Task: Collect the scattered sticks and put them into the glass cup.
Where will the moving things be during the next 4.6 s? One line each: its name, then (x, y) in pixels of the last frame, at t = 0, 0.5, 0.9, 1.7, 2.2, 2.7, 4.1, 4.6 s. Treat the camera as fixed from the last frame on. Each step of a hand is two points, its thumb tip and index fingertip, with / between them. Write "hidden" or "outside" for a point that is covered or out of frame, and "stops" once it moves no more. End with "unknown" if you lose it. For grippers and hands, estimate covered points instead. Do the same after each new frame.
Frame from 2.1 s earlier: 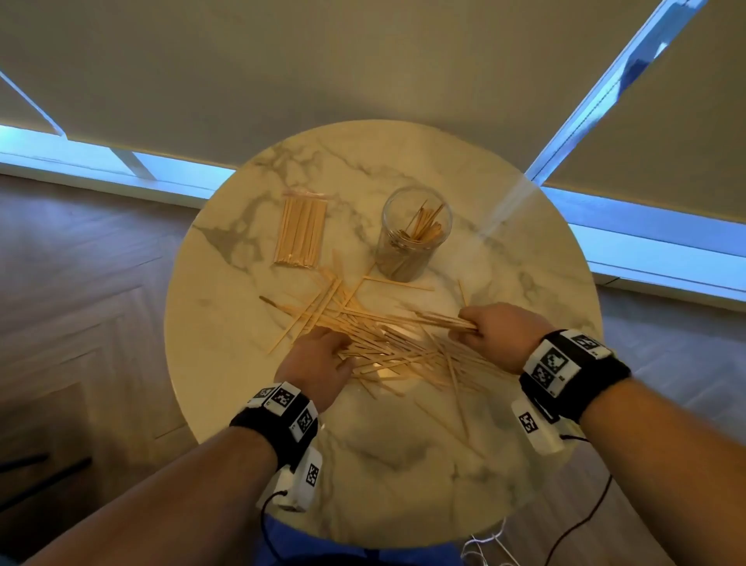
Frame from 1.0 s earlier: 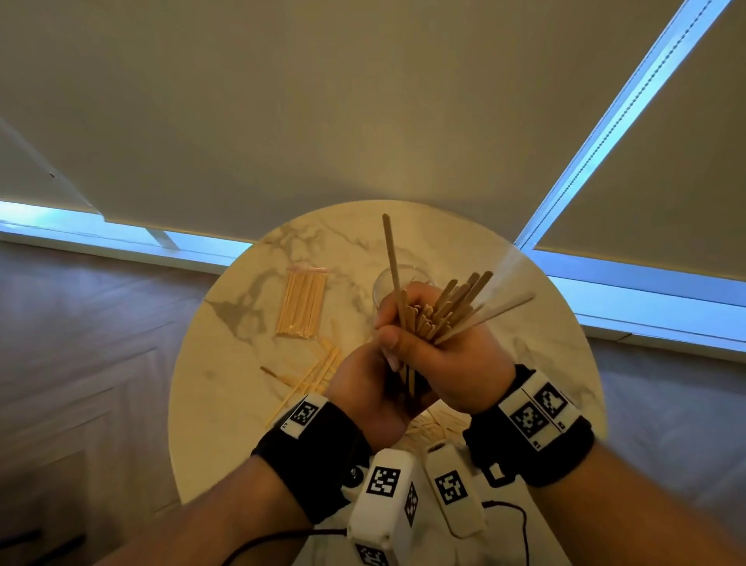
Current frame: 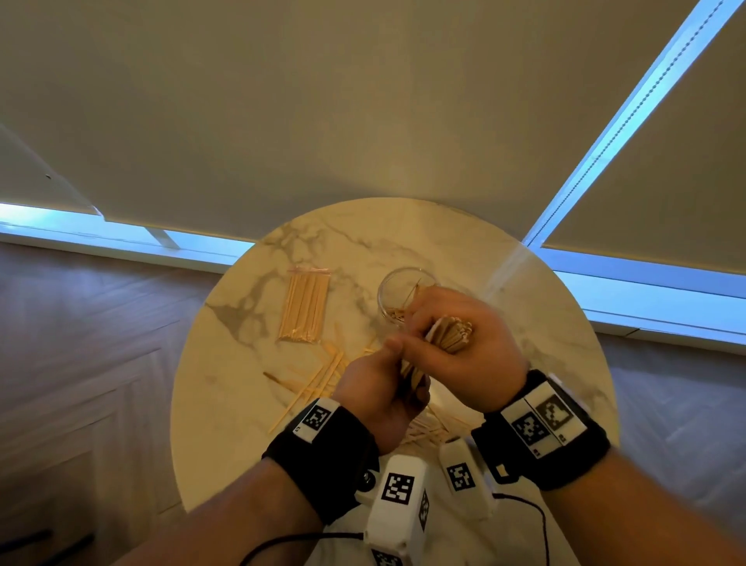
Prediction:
bunch of wooden stir sticks: (434, 350) (435, 272) (405, 286) hidden hidden hidden hidden hidden
bunch of wooden stir sticks: hidden hidden hidden hidden hidden (408, 427) (393, 443) (370, 426)
left hand: (408, 337)/(428, 346) (383, 317)/(378, 301) (417, 327)/(401, 283) (406, 326)/(390, 270) (388, 356)/(369, 302) (375, 443)/(364, 374) (367, 468)/(355, 426) (335, 465)/(340, 438)
right hand: (393, 333)/(411, 339) (440, 225)/(447, 251) (380, 278)/(404, 252) (380, 286)/(385, 256) (486, 348)/(492, 333) (470, 423)/(465, 401) (397, 471)/(428, 412) (395, 430)/(386, 409)

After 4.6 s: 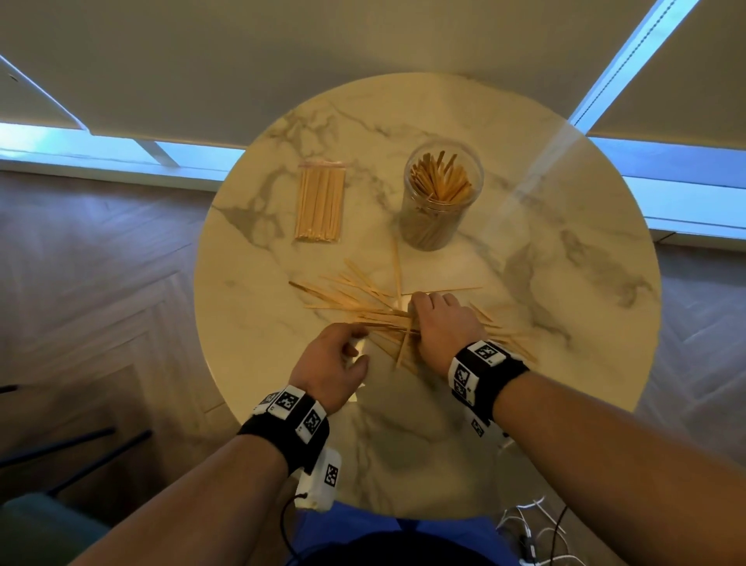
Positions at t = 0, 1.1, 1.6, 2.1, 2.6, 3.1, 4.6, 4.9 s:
bunch of wooden stir sticks: (399, 320) (486, 159) (504, 126) (478, 193) (503, 156) (435, 157) hidden hidden
bunch of wooden stir sticks: hidden hidden hidden hidden hidden hidden (431, 342) (439, 354)
left hand: (365, 356)/(369, 331) (393, 243)/(423, 266) (449, 212)/(487, 213) (446, 202)/(470, 198) (436, 178)/(449, 188) (453, 202)/(435, 154) (400, 374)/(398, 327) (402, 355)/(413, 335)
right hand: (425, 323)/(415, 304) (460, 137)/(444, 132) (457, 81)/(456, 125) (436, 158)/(438, 158) (483, 112)/(488, 140) (404, 166)/(427, 144) (476, 347)/(472, 337) (479, 402)/(476, 360)

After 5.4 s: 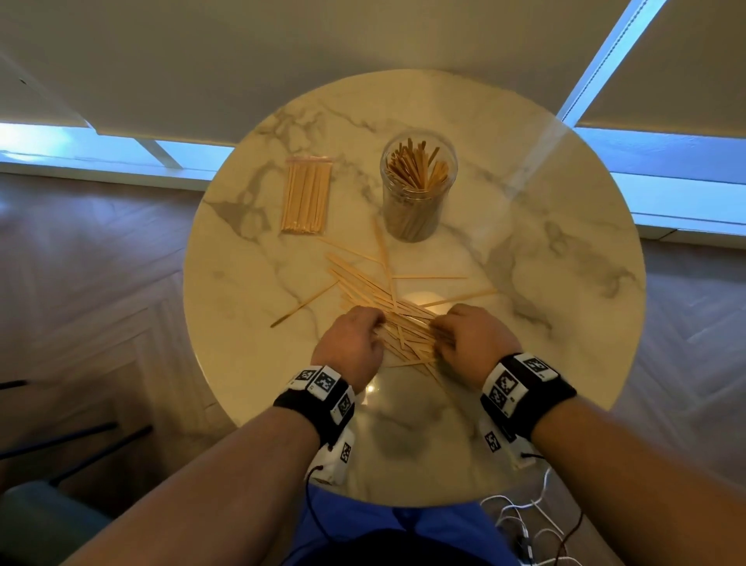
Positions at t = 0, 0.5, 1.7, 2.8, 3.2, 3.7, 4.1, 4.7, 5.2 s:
bunch of wooden stir sticks: (403, 326) (388, 320) (394, 311) (525, 57) (468, 174) (440, 219) (430, 228) (425, 171) (412, 141)
left hand: (377, 336)/(385, 318) (306, 311)/(313, 308) (328, 322)/(332, 298) (394, 224)/(444, 239) (432, 218)/(462, 222) (417, 216)/(459, 238) (413, 226)/(450, 239) (392, 193)/(412, 207) (427, 201)/(405, 145)
right hand: (433, 342)/(430, 323) (422, 333)/(416, 314) (401, 321)/(391, 304) outside/(473, 39) (403, 94)/(437, 101) (393, 199)/(363, 107) (383, 236)/(359, 140) (398, 115)/(415, 141) (388, 117)/(402, 132)

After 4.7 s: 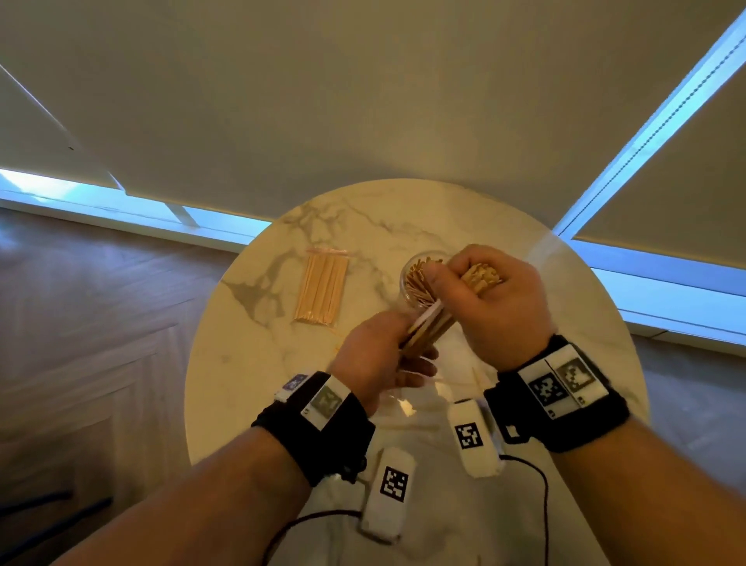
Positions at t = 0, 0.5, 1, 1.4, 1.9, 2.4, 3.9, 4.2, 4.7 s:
bunch of wooden stir sticks: (448, 308) (433, 268) (411, 265) hidden hidden hidden hidden hidden hidden
bunch of wooden stir sticks: hidden hidden hidden hidden hidden (408, 402) (404, 431) (414, 432) (421, 440)
left hand: (412, 316)/(430, 331) (442, 320)/(423, 263) (427, 306)/(417, 264) (425, 312)/(420, 258) (411, 364)/(394, 295) (377, 415)/(387, 373) (370, 391)/(374, 379) (375, 371)/(388, 340) (402, 475)/(398, 425)
right hand: (429, 267)/(443, 288) (413, 246)/(424, 259) (384, 260)/(401, 212) (384, 287)/(400, 243) (467, 296)/(472, 276) (445, 400)/(436, 388) (440, 430)/(434, 423) (453, 466)/(448, 431) (451, 456)/(449, 430)

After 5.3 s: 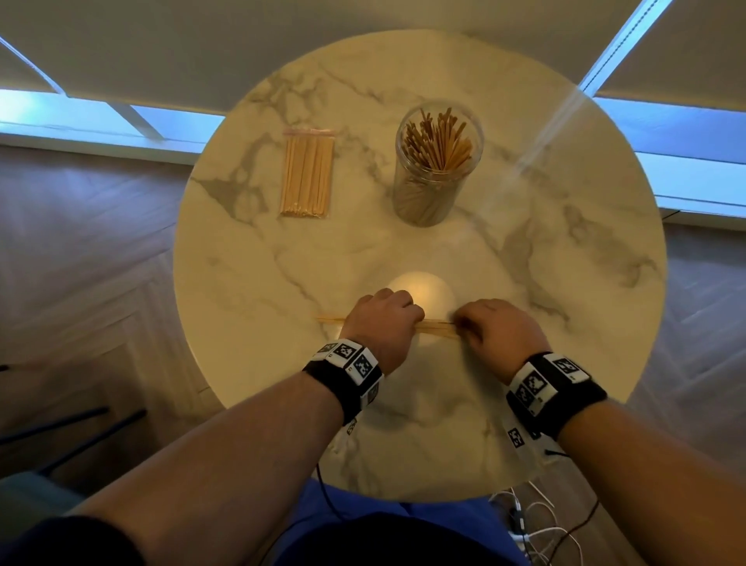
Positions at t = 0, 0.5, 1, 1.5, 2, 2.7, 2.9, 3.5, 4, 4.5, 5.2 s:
bunch of wooden stir sticks: (429, 328) (416, 331) (391, 331) (392, 322) (382, 310) (376, 269) (331, 286) (354, 317) (353, 291) (351, 295) (409, 189)
left hand: (409, 323)/(417, 317) (367, 341)/(347, 307) (370, 345)/(362, 308) (373, 336)/(373, 283) (362, 320)/(357, 284) (368, 235)/(408, 244) (323, 250)/(354, 263) (383, 297)/(386, 315) (364, 260)/(384, 292) (377, 264)/(382, 291) (483, 166)/(459, 200)
right hand: (462, 325)/(454, 322) (473, 367)/(481, 325) (418, 348)/(399, 292) (417, 342)/(412, 304) (414, 308)/(404, 305) (380, 279)/(373, 278) (402, 288)/(404, 266) (413, 292)/(409, 291) (410, 282)/(411, 282) (409, 292)/(411, 294) (423, 183)/(382, 188)

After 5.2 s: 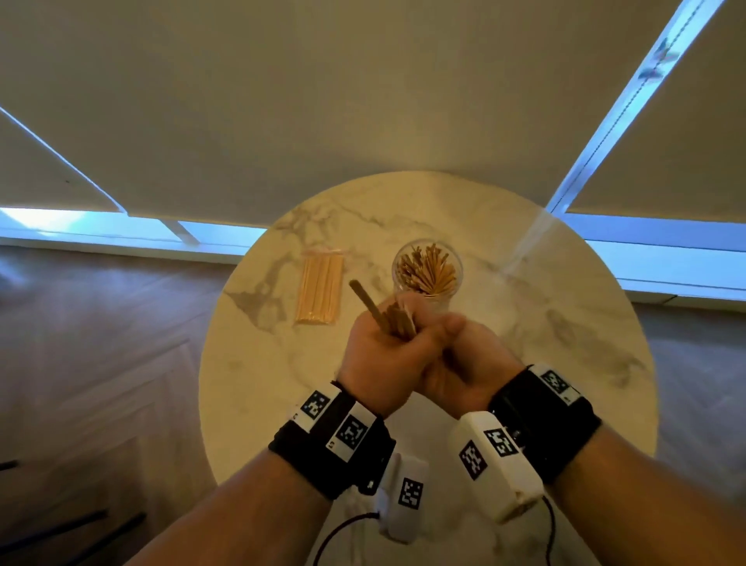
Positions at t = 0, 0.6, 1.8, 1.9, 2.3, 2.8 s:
bunch of wooden stir sticks: (399, 323) (419, 314) (418, 269) hidden hidden hidden
left hand: (450, 315)/(436, 337) (441, 329)/(414, 363) (436, 312)/(400, 235) (435, 303)/(409, 243) (426, 297)/(408, 244) (420, 300)/(405, 245)
right hand: (412, 313)/(379, 317) (447, 262)/(426, 213) (425, 249)/(427, 254) (412, 264)/(417, 266) (409, 276)/(431, 243) (380, 287)/(405, 285)

